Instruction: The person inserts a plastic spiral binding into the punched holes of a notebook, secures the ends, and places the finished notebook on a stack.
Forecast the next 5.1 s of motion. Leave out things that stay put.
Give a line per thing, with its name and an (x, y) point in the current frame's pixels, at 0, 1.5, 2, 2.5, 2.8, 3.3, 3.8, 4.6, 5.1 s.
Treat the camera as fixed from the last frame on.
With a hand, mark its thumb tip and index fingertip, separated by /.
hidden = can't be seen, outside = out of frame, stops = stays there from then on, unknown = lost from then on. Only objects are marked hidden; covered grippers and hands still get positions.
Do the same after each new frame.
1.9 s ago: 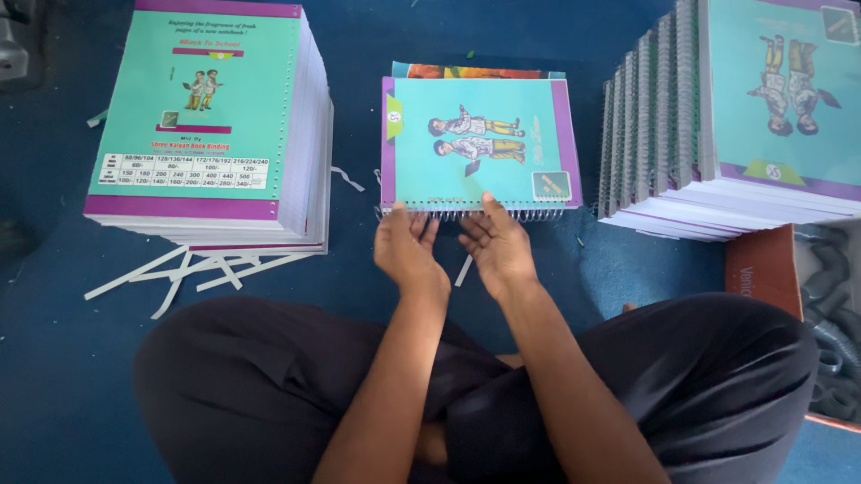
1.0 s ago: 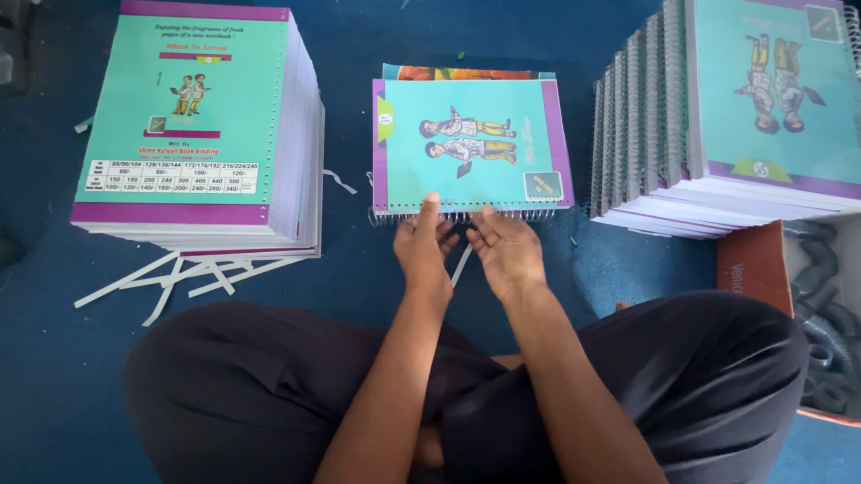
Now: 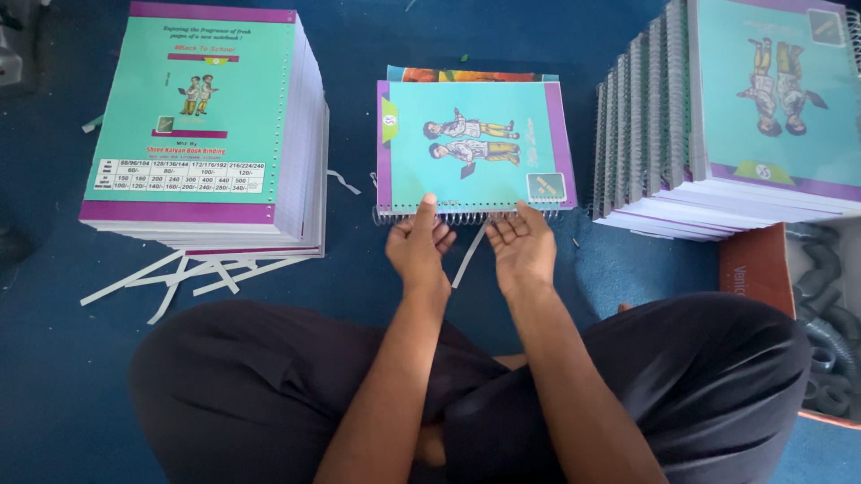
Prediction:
left hand: (428, 197)/(424, 216) (448, 208)/(441, 200) (455, 207)/(450, 197) (439, 202)/(439, 201) (443, 198)/(442, 212) (441, 197)/(441, 208) (426, 206)/(425, 201) (425, 198)/(418, 215) (411, 195)/(415, 213)
right hand: (527, 199)/(515, 203) (481, 200)/(479, 207) (501, 195)/(500, 203) (516, 193)/(500, 212) (570, 198)/(534, 201) (572, 201)/(548, 200) (563, 196)/(543, 198) (525, 201)/(515, 199) (519, 201)/(508, 201)

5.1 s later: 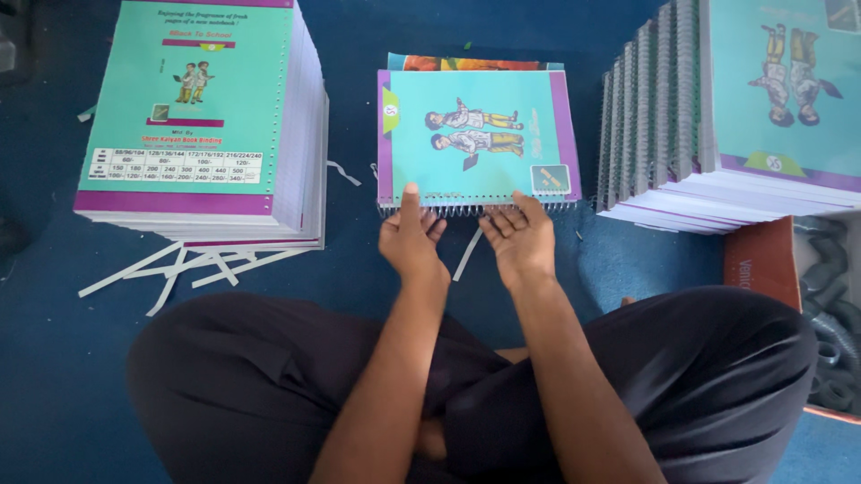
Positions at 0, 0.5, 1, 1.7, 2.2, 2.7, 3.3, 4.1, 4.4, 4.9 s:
left hand: (409, 188)/(414, 207) (399, 192)/(408, 206) (408, 192)/(420, 192) (404, 187)/(420, 199) (410, 194)/(420, 201) (386, 196)/(402, 196) (389, 199)/(409, 196) (419, 188)/(419, 208) (410, 185)/(410, 205) (389, 178)/(388, 163)
right hand: (520, 194)/(509, 195) (515, 191)/(502, 199) (522, 187)/(503, 198) (585, 196)/(561, 188) (584, 197)/(555, 194) (571, 188)/(546, 190) (585, 194)/(558, 188) (564, 188)/(542, 193) (555, 184)/(539, 191) (595, 183)/(590, 164)

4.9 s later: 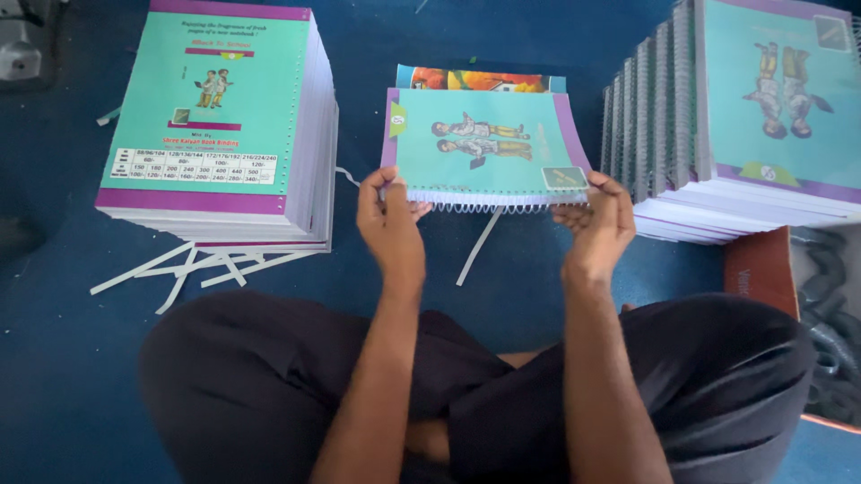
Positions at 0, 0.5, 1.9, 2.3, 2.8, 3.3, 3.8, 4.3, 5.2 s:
teal and purple spiral notebook: (484, 148) (505, 168) (478, 202) (480, 203) (472, 202) (471, 200) stops
left hand: (398, 183)/(397, 169) (400, 183)/(380, 150) (398, 203)/(376, 169) (397, 207)/(363, 161) (590, 212)/(614, 172) (584, 200)/(596, 168) (585, 190)/(583, 183) (581, 185)/(585, 175) (582, 200)/(587, 195)
right hand: (595, 191)/(590, 173) (609, 185)/(639, 160) (558, 207)/(575, 183) (554, 208)/(567, 181) (565, 215)/(564, 185) (605, 204)/(598, 193) (599, 199)/(586, 190) (595, 198)/(585, 191) (597, 185)/(587, 176)

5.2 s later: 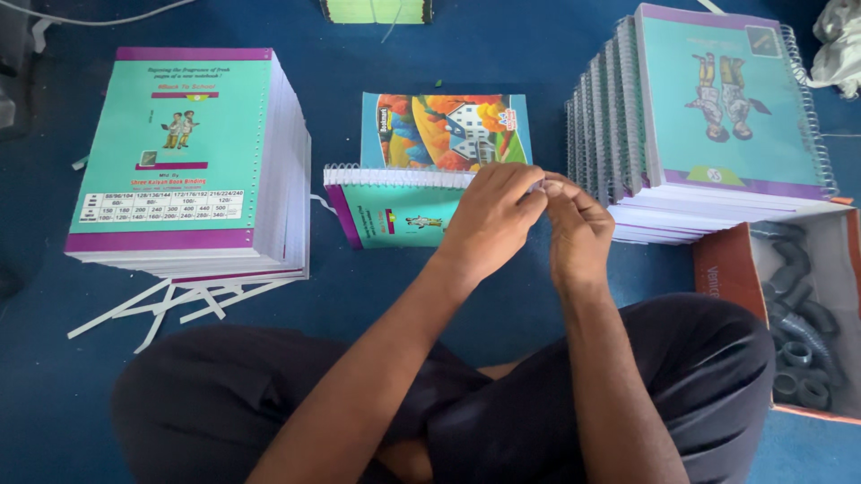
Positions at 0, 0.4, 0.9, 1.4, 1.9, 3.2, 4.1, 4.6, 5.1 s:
teal and purple spiral notebook: (430, 206) (432, 203) (434, 207) (435, 207) (447, 207) (454, 215) (455, 224) (448, 189) (425, 212)
left hand: (535, 203)/(539, 198) (537, 192)/(545, 172) (536, 200)/(540, 183) (529, 196)/(534, 158) (360, 203)/(351, 181) (380, 212)/(347, 186) (482, 164)/(407, 171) (465, 148)/(435, 113) (457, 176)/(472, 169)
right hand: (554, 187)/(544, 180) (559, 188)/(548, 179) (557, 187)/(551, 186) (541, 211)/(550, 162) (512, 205)/(525, 190) (463, 209)/(456, 163) (468, 226)/(481, 208) (428, 230)/(444, 192) (497, 214)/(508, 161)

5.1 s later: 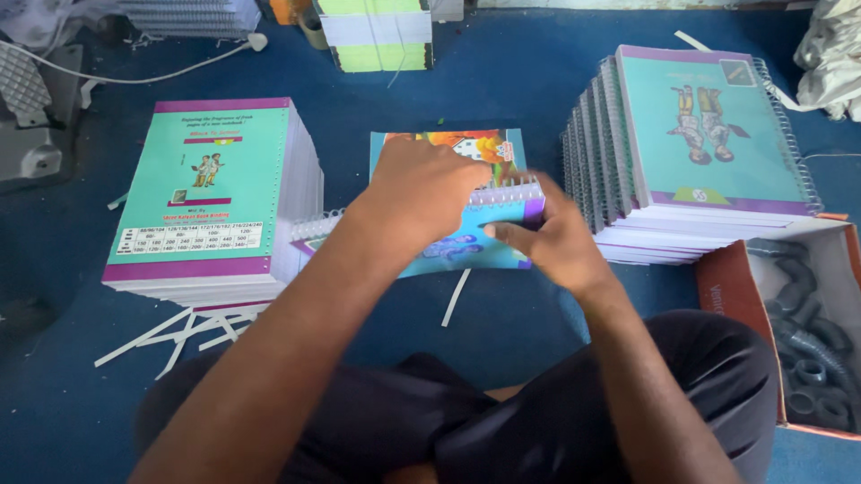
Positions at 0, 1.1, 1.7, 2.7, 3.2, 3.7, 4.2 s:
teal and purple spiral notebook: (424, 234) (438, 240) (441, 226) stops
left hand: (452, 200)/(466, 193) (366, 244)/(353, 224) (382, 228)/(361, 196) (445, 218)/(447, 179) (543, 207)/(548, 171) (542, 205)/(539, 186) (541, 212)/(541, 193)
right hand: (490, 234)/(499, 186) (499, 236)/(511, 216) (502, 235)/(515, 211) (505, 225)/(514, 208) (522, 226)/(527, 197) (553, 209)/(540, 200) (558, 210)/(546, 204)

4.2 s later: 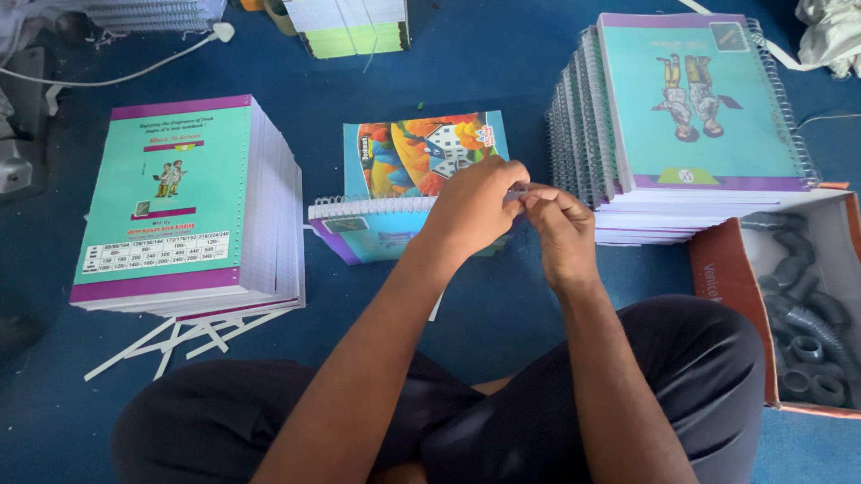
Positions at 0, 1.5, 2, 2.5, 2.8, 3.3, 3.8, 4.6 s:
left hand: (520, 205)/(519, 186) (524, 192)/(528, 177) (522, 187)/(523, 179) (516, 201)/(524, 192) (524, 187)/(519, 177) (521, 190)/(520, 182) (515, 195)/(513, 179) (403, 215)/(402, 166)
right hand: (540, 201)/(527, 195) (544, 185)/(530, 183) (538, 185)/(527, 181) (543, 181)/(530, 179) (543, 179)/(535, 178) (538, 179)/(529, 178) (535, 182)/(531, 185) (497, 208)/(506, 176)

